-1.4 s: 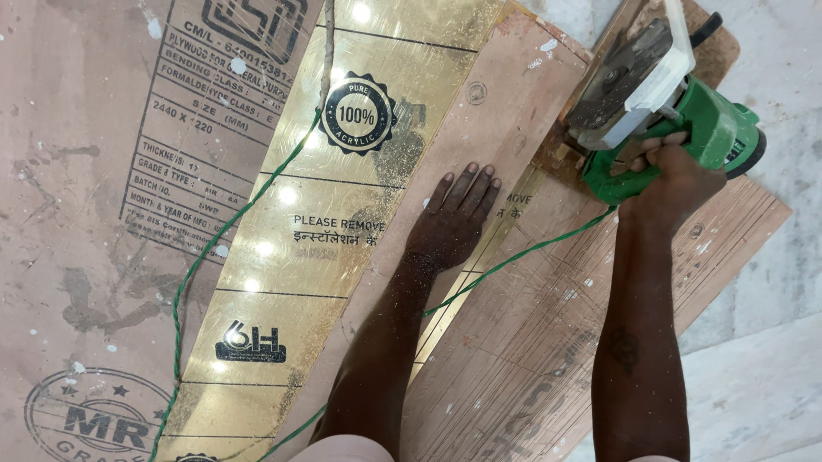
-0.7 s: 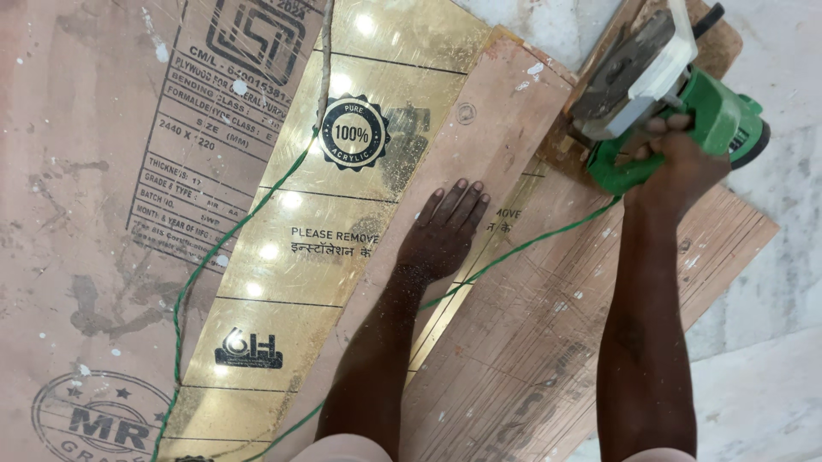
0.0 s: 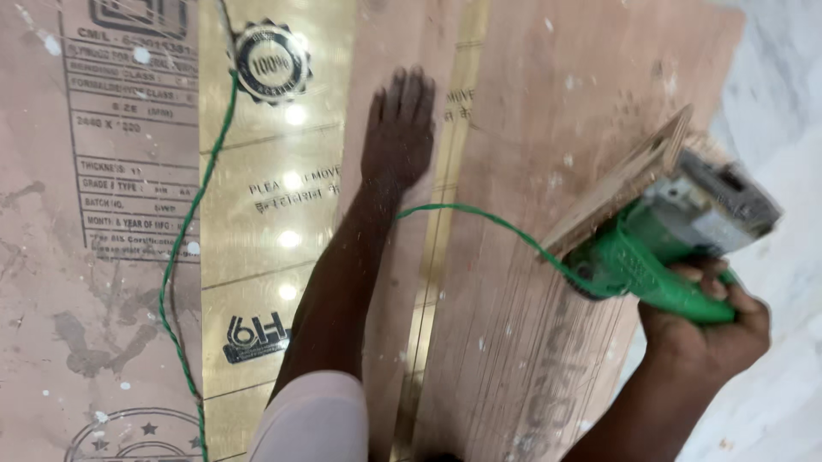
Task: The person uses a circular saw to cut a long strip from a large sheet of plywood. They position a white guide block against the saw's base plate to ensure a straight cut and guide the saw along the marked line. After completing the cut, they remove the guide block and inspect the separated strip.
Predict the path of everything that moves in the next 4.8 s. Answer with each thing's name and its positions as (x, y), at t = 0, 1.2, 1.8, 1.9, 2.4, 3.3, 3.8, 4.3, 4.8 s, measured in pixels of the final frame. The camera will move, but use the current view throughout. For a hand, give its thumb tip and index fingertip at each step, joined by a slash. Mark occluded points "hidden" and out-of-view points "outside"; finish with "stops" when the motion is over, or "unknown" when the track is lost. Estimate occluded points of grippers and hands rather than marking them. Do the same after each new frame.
green circular saw with wooden base plate: (661, 228) outside outside outside outside hidden hidden outside outside
green power cord: (450, 207) (530, 404) outside outside outside outside outside hidden hidden
left hand: (429, 123)/(425, 79) (523, 397)/(506, 390) outside outside outside outside outside outside outside
right hand: (742, 298)/(730, 286) (658, 417)/(648, 400) (658, 437)/(646, 414) (657, 440)/(642, 416) outside outside outside outside outside

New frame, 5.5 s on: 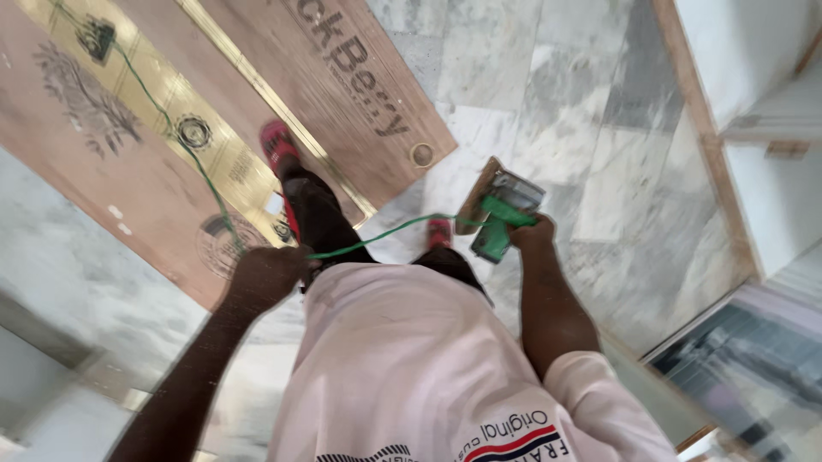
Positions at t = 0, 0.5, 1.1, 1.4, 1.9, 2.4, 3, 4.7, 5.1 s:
green circular saw with wooden base plate: (501, 212) (514, 242) (445, 226) (455, 204) (474, 205) (461, 197) stops
green power cord: (319, 257) (308, 345) (315, 318) (331, 274) (299, 220) stops
small white-faced guide block: (275, 204) (275, 204) (275, 204) (275, 204) (275, 204) (281, 198) (333, 209) (391, 166) (368, 189)
long plywood strip: (231, 100) (231, 100) (231, 100) (231, 100) (231, 100) (231, 100) (231, 100) (231, 100) (331, 201)
left hand: (304, 263)/(307, 257) (300, 353)/(294, 355) (305, 317)/(303, 317) (326, 276)/(323, 274) (348, 255)/(345, 250) (296, 208)/(284, 196) (338, 219)/(322, 208) (380, 173)/(371, 165) (327, 220)/(321, 220)
right hand: (535, 209)/(529, 203) (538, 229)/(530, 225) (475, 223)/(468, 219) (482, 214)/(478, 208) (487, 225)/(484, 222) (467, 220)/(462, 215) (370, 232)/(369, 233) (388, 159)/(394, 152) (368, 191)/(371, 185)

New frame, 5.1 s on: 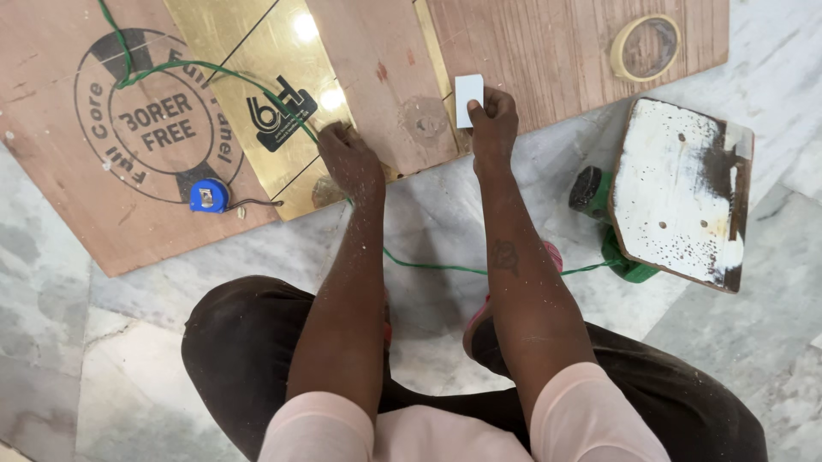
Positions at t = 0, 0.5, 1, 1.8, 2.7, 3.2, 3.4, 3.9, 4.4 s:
small white-faced guide block: (469, 100) (456, 106) (449, 110) (442, 110) stops
long plywood strip: (383, 80) (385, 86) (378, 90) (375, 96) (381, 48) (379, 45) (376, 46) (381, 45) (384, 37)
left hand: (354, 135)/(341, 127) (380, 165)/(358, 147) (376, 166)/(351, 140) (373, 174)/(345, 133) (401, 181)/(354, 133) (381, 172)/(351, 133) stops
right hand: (471, 102)/(480, 92) (465, 109)/(470, 95) (463, 113)/(463, 99) (451, 115)/(457, 99) (442, 120)/(464, 115) stops

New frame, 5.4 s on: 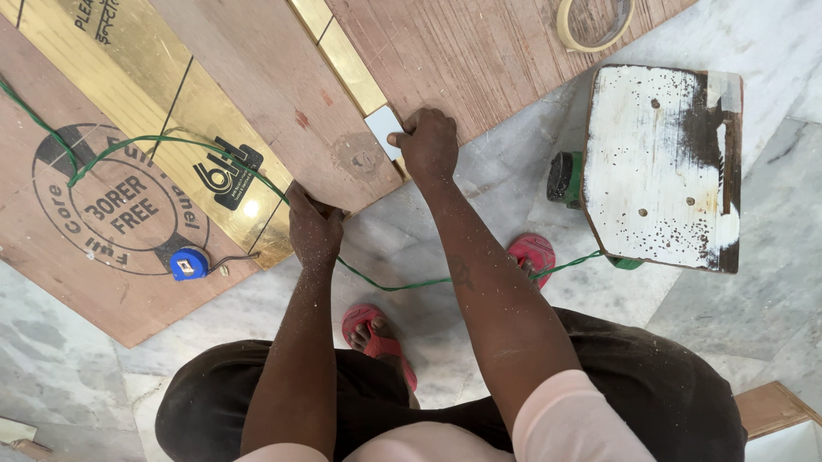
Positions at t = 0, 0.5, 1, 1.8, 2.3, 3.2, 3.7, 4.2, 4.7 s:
long plywood strip: (286, 98) (287, 99) (266, 63) stops
left hand: (342, 210)/(302, 183) (341, 206)/(300, 180) (379, 198)/(334, 127) (391, 185)/(344, 101) (391, 183)/(341, 96) (384, 178)/(337, 96) (357, 156)/(334, 102) (357, 136)/(333, 96) (368, 150)/(333, 97)
right hand: (390, 139)/(407, 134) (391, 139)/(409, 133) (389, 141)/(418, 118) (459, 144)/(466, 143) (462, 172)/(460, 156) (447, 170)/(442, 115) (417, 157)/(415, 95) (420, 162)/(426, 98) (421, 160)/(423, 107)

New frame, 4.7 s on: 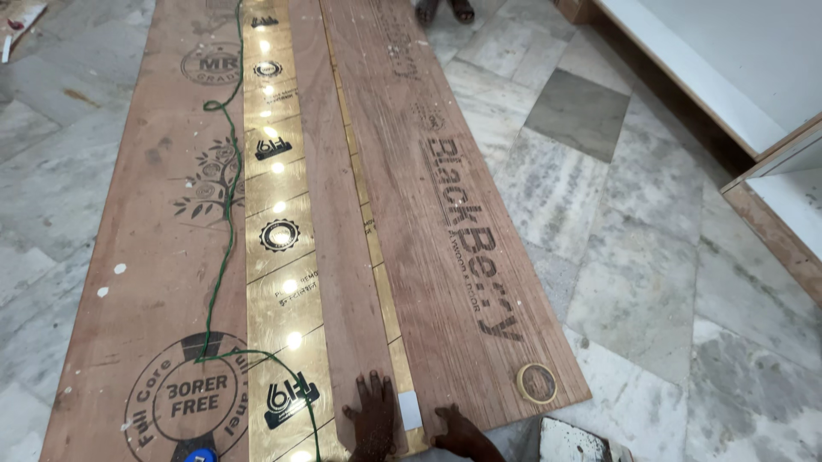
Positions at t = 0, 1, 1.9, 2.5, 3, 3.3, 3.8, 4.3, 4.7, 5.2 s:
left hand: (390, 424)/(384, 380) (391, 430)/(387, 378) (388, 428)/(386, 377) (386, 438)/(386, 381) (391, 435)/(386, 379) (391, 442)/(386, 378) (392, 447)/(387, 377) (392, 449)/(384, 380) (391, 449)/(385, 384) (400, 453)/(387, 383)
right hand: (427, 441)/(435, 409) outside outside outside outside outside outside outside outside outside

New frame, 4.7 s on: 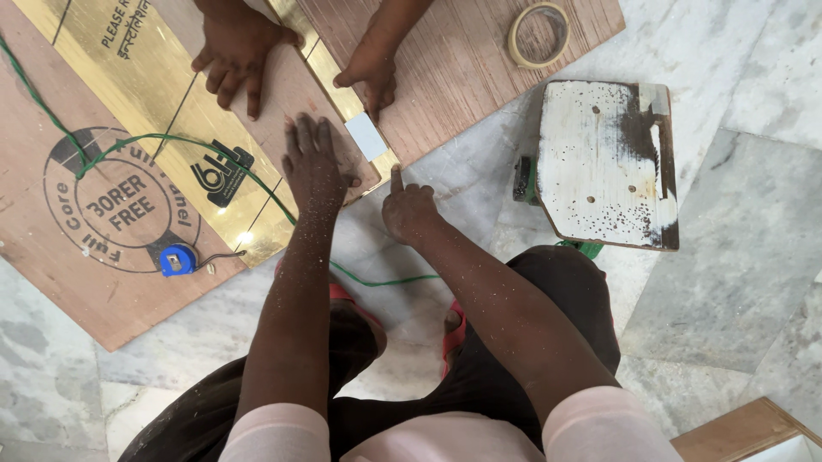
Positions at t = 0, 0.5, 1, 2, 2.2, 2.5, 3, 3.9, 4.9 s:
small white-faced guide block: (366, 136) (366, 136) (368, 135) (367, 137) (363, 132) (370, 161) (368, 138) stops
left hand: (360, 184)/(318, 117) (369, 185)/(320, 116) (368, 185)/(348, 111) (364, 174)/(347, 114) (368, 178)/(342, 110) (367, 177)/(331, 106) (364, 178)/(351, 113) stops
right hand: (393, 214)/(398, 199) (397, 206)/(398, 197) (379, 153)/(390, 147) (380, 155)/(392, 150) (369, 149)/(381, 145) (377, 138)/(383, 144) (373, 157)/(387, 141) (377, 157)/(390, 154) (376, 153)/(409, 144)

